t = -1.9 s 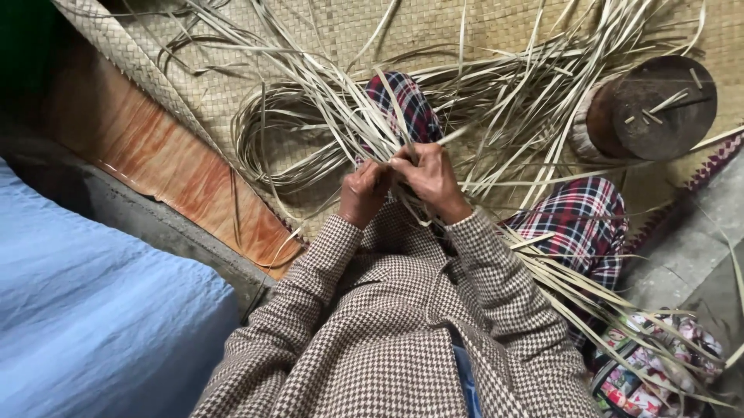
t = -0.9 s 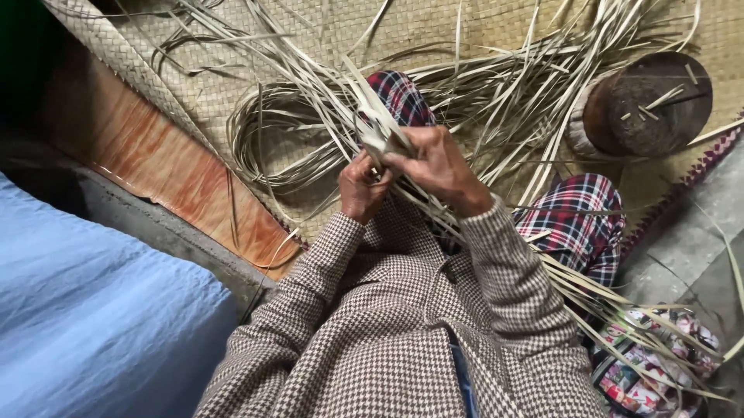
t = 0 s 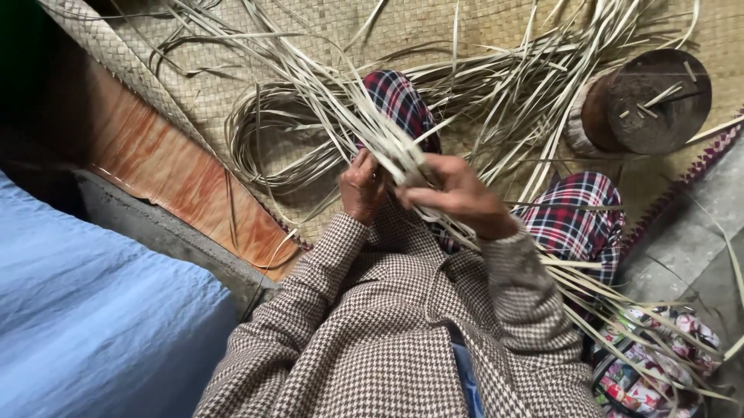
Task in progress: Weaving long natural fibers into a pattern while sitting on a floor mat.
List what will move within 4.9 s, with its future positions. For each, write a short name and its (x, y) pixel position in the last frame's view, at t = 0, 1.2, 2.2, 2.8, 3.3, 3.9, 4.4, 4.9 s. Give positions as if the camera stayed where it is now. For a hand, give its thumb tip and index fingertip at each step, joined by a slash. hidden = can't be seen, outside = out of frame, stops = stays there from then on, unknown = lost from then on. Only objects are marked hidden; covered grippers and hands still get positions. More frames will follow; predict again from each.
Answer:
right hand: (410, 199)/(408, 189) (393, 163)/(396, 161) (398, 166)/(402, 166) (415, 190)/(426, 177) (407, 180)/(413, 180) (406, 166)/(410, 159) (410, 162)/(426, 158) (488, 162)/(557, 94)

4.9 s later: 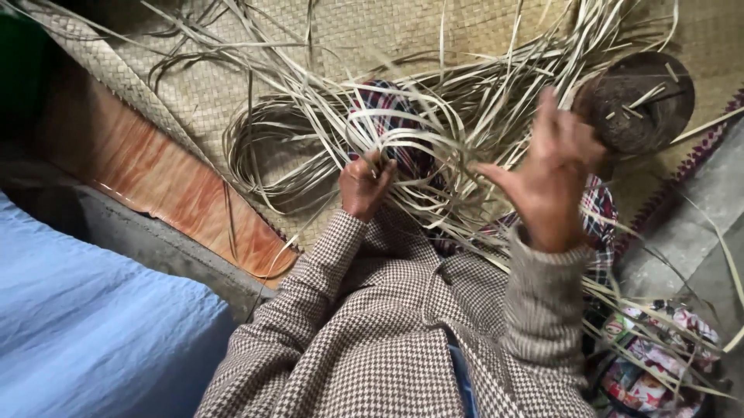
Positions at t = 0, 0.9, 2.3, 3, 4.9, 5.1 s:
bundle of partly woven pale fiber strips: (379, 151) (377, 180) (384, 171) (378, 165) (377, 176) (378, 172)
left hand: (391, 163)/(383, 164) (329, 68)/(340, 62) (371, 178)/(368, 179) stops
right hand: (476, 163)/(538, 95) (399, 193)/(391, 164) (359, 210)/(360, 213) (356, 200)/(355, 194) (443, 207)/(462, 172) (382, 198)/(398, 154)

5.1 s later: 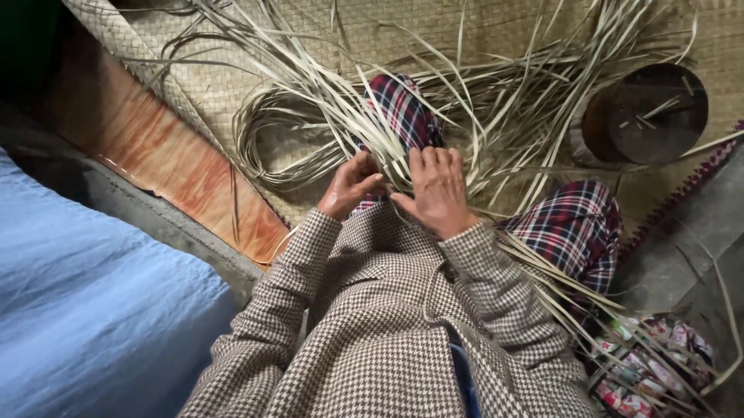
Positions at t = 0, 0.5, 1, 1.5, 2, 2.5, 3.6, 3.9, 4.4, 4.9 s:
bundle of partly woven pale fiber strips: (393, 167) (395, 170) (392, 169) (393, 168) (392, 166) (388, 161) (380, 164) (379, 161) (380, 163) (387, 169)
left hand: (383, 176)/(382, 168) (393, 177)/(385, 170) (394, 173)/(382, 175) (393, 177)/(386, 172) (400, 163)/(389, 172) (408, 159)/(403, 162) (409, 164)/(401, 159) stops
right hand: (395, 194)/(415, 151) (416, 190)/(418, 160) (430, 172)/(429, 166) (400, 213)/(401, 206) (410, 219)/(413, 214) (415, 225)/(415, 213) (567, 172)/(561, 156) (498, 197)/(493, 193) (486, 213)/(493, 213) (493, 212)/(495, 218)

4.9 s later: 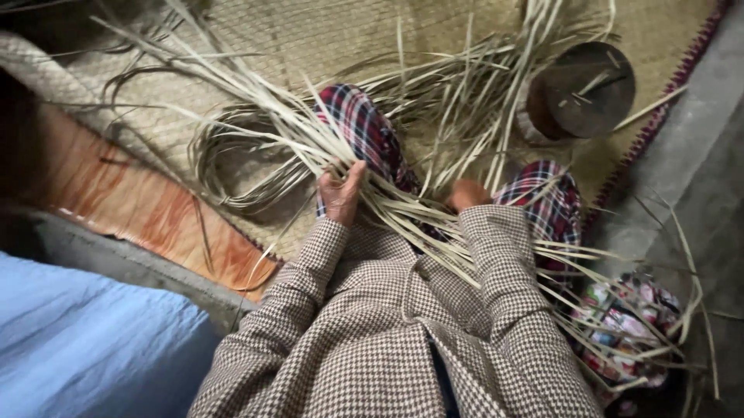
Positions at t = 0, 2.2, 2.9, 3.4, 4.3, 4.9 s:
single long pale fiber strip: hidden (302, 199) (379, 161) (424, 138) (365, 138) (354, 138)
left hand: (366, 163)/(357, 159) (230, 192)/(239, 177) (307, 184)/(304, 190) (235, 183)/(237, 190) (335, 174)/(333, 175) (339, 173)/(333, 183)
right hand: (458, 197)/(461, 201) (379, 197)/(380, 201) (474, 141)/(466, 135) (628, 100)/(633, 95) (409, 106)/(410, 98) (356, 178)/(358, 177)

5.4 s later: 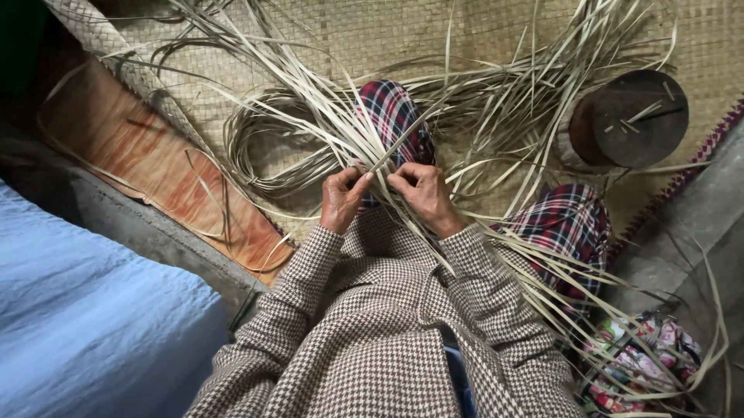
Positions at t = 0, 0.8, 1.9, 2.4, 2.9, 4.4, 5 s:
single long pale fiber strip: (398, 144) (394, 159) (395, 156) (400, 151) (411, 153) (397, 155) (416, 149)
right hand: (389, 177)/(393, 184) (409, 149)/(405, 147) (405, 166)/(397, 147) (408, 150)/(404, 138) (459, 120)/(454, 124) (406, 144)/(406, 140) (471, 104)/(462, 113)

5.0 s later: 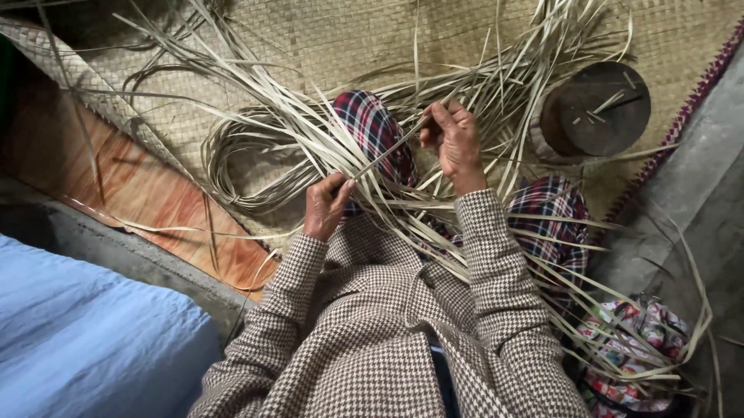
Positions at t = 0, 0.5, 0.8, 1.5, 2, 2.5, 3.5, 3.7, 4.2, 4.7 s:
bundle of partly woven pale fiber strips: (363, 180) (363, 180) (363, 180) (363, 180) (363, 180) (363, 180) (351, 168) (354, 169) stops
single long pale fiber strip: (391, 151) (389, 153) (380, 159) (361, 172) (360, 174) (373, 163) stops
left hand: (355, 182)/(352, 190) (355, 182)/(353, 191) (356, 181)/(354, 188) (350, 181)/(345, 183) (352, 184)/(347, 187) (350, 181)/(347, 183) (352, 179)/(351, 179) stops
right hand: (437, 103)/(430, 113) (437, 104)/(430, 114) (406, 159)/(396, 142) (361, 172)/(370, 167) (361, 172)/(370, 166) (404, 155)/(414, 163) (348, 193)/(354, 197) (353, 211)/(362, 212) (361, 217)/(366, 215) (365, 177)/(363, 179)

